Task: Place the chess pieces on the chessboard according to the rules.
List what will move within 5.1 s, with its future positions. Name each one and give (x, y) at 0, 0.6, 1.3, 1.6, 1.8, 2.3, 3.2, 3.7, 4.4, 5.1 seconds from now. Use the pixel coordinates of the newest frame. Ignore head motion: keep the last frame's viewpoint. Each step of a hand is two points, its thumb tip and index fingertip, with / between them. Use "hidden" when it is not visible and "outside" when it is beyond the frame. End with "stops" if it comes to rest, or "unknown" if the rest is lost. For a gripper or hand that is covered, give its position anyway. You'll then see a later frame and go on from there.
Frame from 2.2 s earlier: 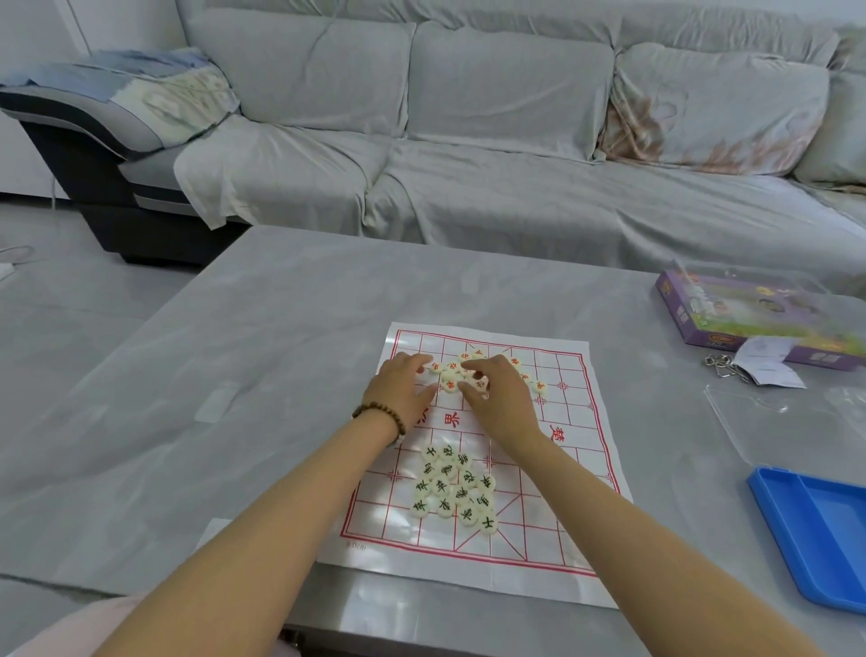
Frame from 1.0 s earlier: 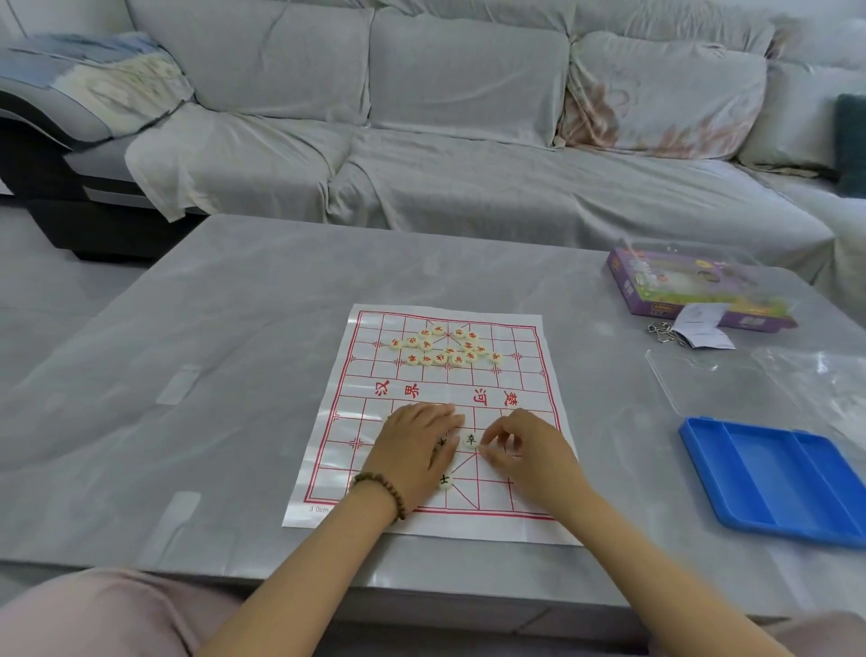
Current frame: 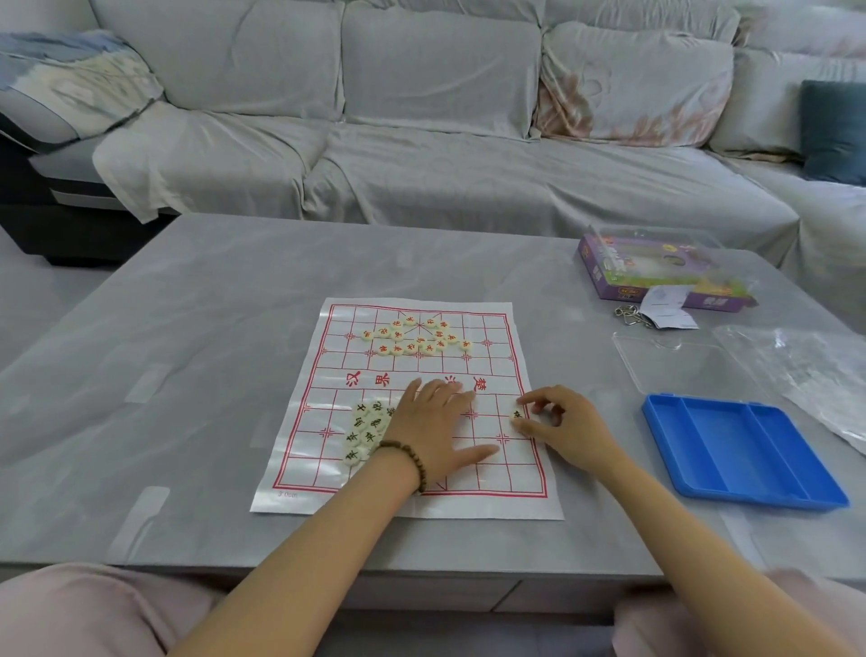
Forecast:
black soldier chess piece: hidden hidden (414, 429) (443, 434) (445, 440) (464, 423) (471, 411) stops
left hand: (495, 441)/(473, 385) (504, 453)/(484, 389) (375, 428)/(375, 406) (400, 425)/(402, 408) (417, 428)/(419, 403) (460, 453)/(444, 392) (460, 457)/(444, 390) (366, 398)/(374, 386) (377, 465)/(375, 432) (515, 490)/(516, 444)
right hand: (513, 416)/(517, 401) (525, 415)/(526, 403) (411, 434)/(402, 419) (431, 438)/(437, 425) (435, 450)/(434, 424) (458, 429)/(456, 413) (463, 417)/(464, 402) (422, 432)/(423, 415) (378, 469)/(385, 446) (544, 495)/(541, 475)

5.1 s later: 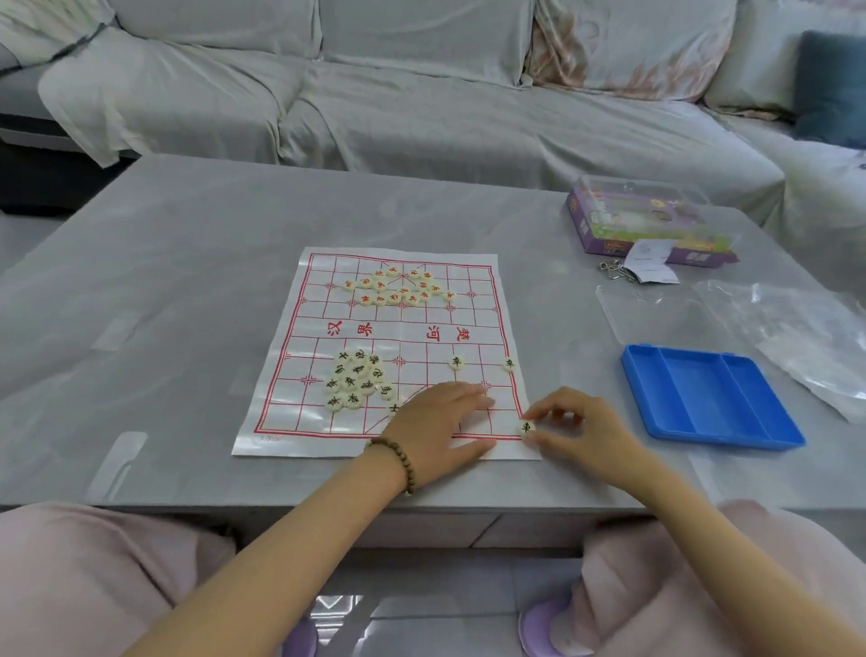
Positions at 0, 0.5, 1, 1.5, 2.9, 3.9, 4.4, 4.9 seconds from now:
black cannon chess piece: hidden hidden hidden (374, 365) (489, 388) hidden hidden hidden
black cannon chess piece: hidden hidden hidden hidden hidden hidden (353, 351) (301, 369)
left hand: (496, 433)/(498, 391) (509, 437)/(510, 389) (415, 379)/(413, 344) (373, 388)/(361, 344) (457, 414)/(448, 363) (326, 349)/(333, 332) (302, 350)/(326, 348) (262, 358)/(278, 342)
right hand: (524, 438)/(522, 420) (523, 444)/(519, 427) (458, 397)/(457, 379) (369, 375)/(375, 367) (483, 390)/(477, 375) (402, 358)/(400, 347) (348, 353)/(348, 342) (296, 370)/(298, 362)

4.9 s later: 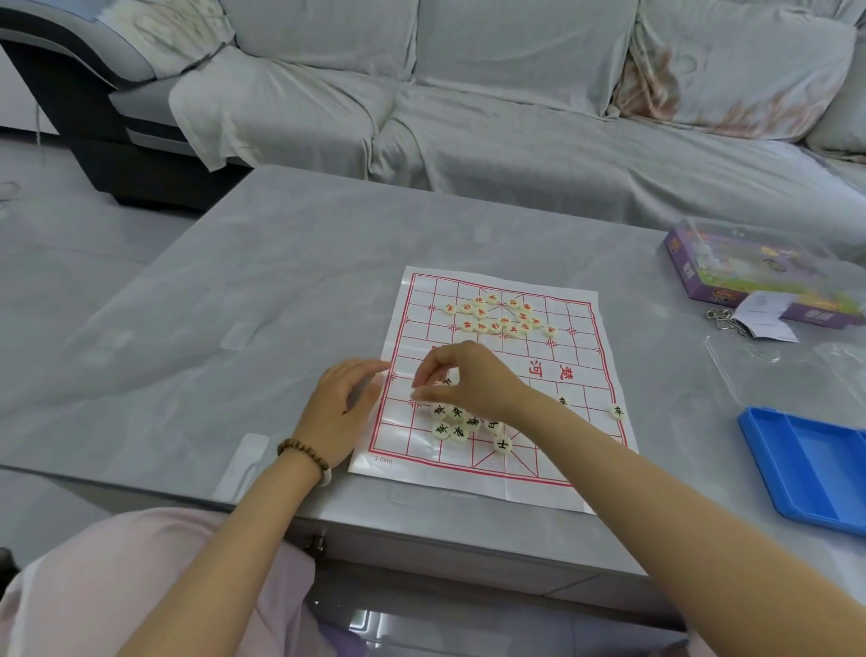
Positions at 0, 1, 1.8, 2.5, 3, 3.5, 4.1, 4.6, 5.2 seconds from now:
black soldier chess piece: hidden hidden (488, 389) (519, 390) (528, 376) (505, 392) hidden hidden hidden
black soldier chess piece: hidden hidden hidden hidden hidden (450, 447) (450, 447) (443, 444) (442, 381)
left hand: (378, 376)/(391, 361) (414, 409)/(419, 387) (421, 405)/(416, 385) (505, 413)/(490, 367) (525, 432)/(523, 400) (434, 369)/(444, 350) (460, 435)/(453, 410) (457, 452)/(452, 429) (451, 385)/(445, 359)
right hand: (412, 393)/(413, 385) (437, 413)/(425, 396) (476, 365)/(477, 361) (515, 389)/(508, 373) (522, 377)/(519, 360) (499, 394)/(497, 379) (490, 406)/(492, 390) (458, 450)/(460, 430) (496, 376)/(493, 373)

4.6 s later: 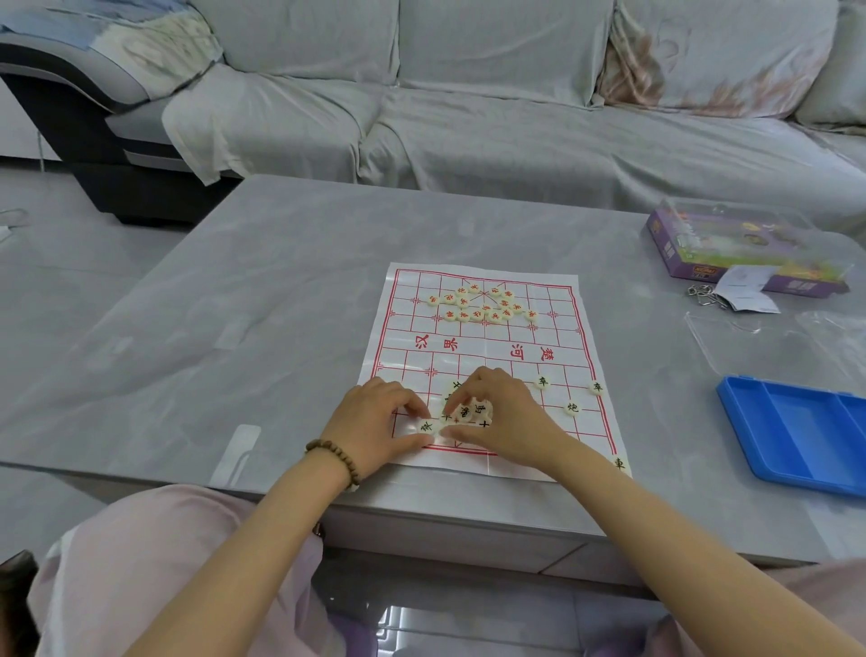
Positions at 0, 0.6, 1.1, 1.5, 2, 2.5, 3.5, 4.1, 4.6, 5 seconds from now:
black soldier chess piece: (426, 427) (426, 368) stops
black soldier chess piece: hidden hidden hidden hidden hidden (434, 415) (380, 362) stops
black chariot chess piece: hidden (451, 432) (451, 432) (451, 432) (451, 432) (451, 432) (451, 432) (451, 432) (431, 432) (402, 428)
left hand: (438, 432)/(433, 411) (433, 371)/(428, 347) (441, 375)/(433, 351) (440, 374)/(434, 354) (440, 371)/(436, 347) (420, 433)/(432, 419) (387, 365)/(383, 352) (379, 368)/(368, 347) (361, 422)/(369, 389) (352, 442)/(362, 397)
right hand: (438, 429)/(441, 411) (474, 358)/(471, 356) (485, 362)/(481, 358) (484, 372)/(484, 361) (482, 372)/(483, 359) (480, 374)/(474, 373) (455, 412)/(442, 372) (452, 412)/(442, 377) (413, 426)/(419, 422) (393, 428)/(401, 418)

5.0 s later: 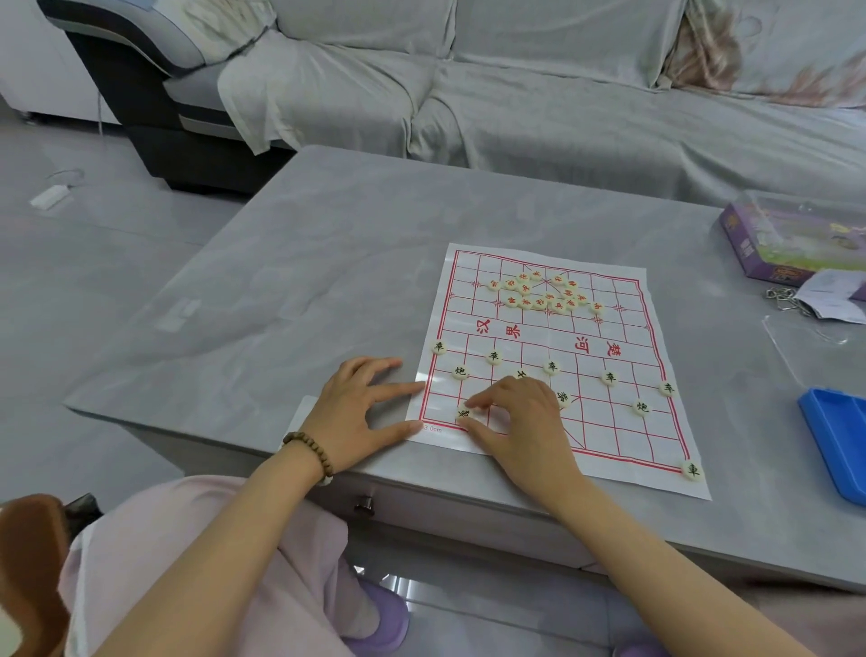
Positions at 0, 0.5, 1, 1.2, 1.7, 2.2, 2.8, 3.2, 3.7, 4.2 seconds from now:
black chariot chess piece: (464, 413) (424, 414) (420, 417) (425, 417) hidden hidden hidden hidden (424, 418) (424, 418)
black horse chess piece: hidden hidden hidden hidden hidden hidden hidden (544, 414) (460, 422) (456, 424)
left hand: (420, 423)/(425, 379) (407, 408)/(423, 380) (408, 401)/(423, 379) (407, 400)/(422, 378) (465, 393)/(466, 375) (526, 390)/(526, 363) (514, 384)/(513, 360) (467, 402)/(456, 373) (449, 432)/(443, 389) (444, 427)/(442, 390)
right hand: (458, 412)/(465, 402) (418, 415)/(418, 402) (410, 420)/(420, 401) (418, 418)/(422, 404) (541, 397)/(541, 382) (556, 400)/(547, 382) (574, 426)/(565, 406) (539, 420)/(540, 398) (459, 427)/(459, 406) (452, 425)/(449, 411)

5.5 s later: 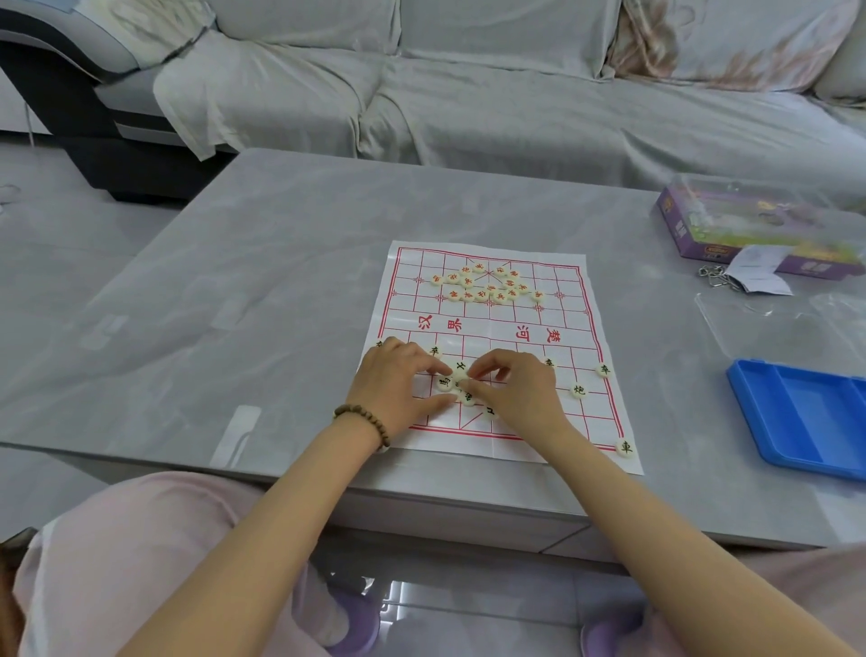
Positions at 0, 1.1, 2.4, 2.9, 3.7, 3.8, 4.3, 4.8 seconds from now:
black elephant chess piece: (460, 381) (427, 426) (427, 428) (427, 428) (427, 428) (427, 428) hidden hidden
black advisor chess piece: (460, 366) (460, 366) (469, 388) (467, 430) (459, 431) stops
black advisor chess piece: hidden hidden hidden hidden hidden hidden (524, 415) (531, 440)
left hand: (460, 389)/(453, 358) (418, 434)/(409, 397) (461, 379)/(467, 380) (419, 368)/(426, 358) (448, 385)/(445, 356) (456, 380)/(448, 355) (534, 415)/(534, 391) (484, 382)/(483, 374)
right hand: (455, 379)/(466, 376) (418, 430)/(421, 413) (459, 395)/(467, 374) (455, 438)/(470, 420) (470, 400)/(473, 387) (484, 386)/(486, 377) (569, 387)/(569, 381) (534, 441)/(531, 420)

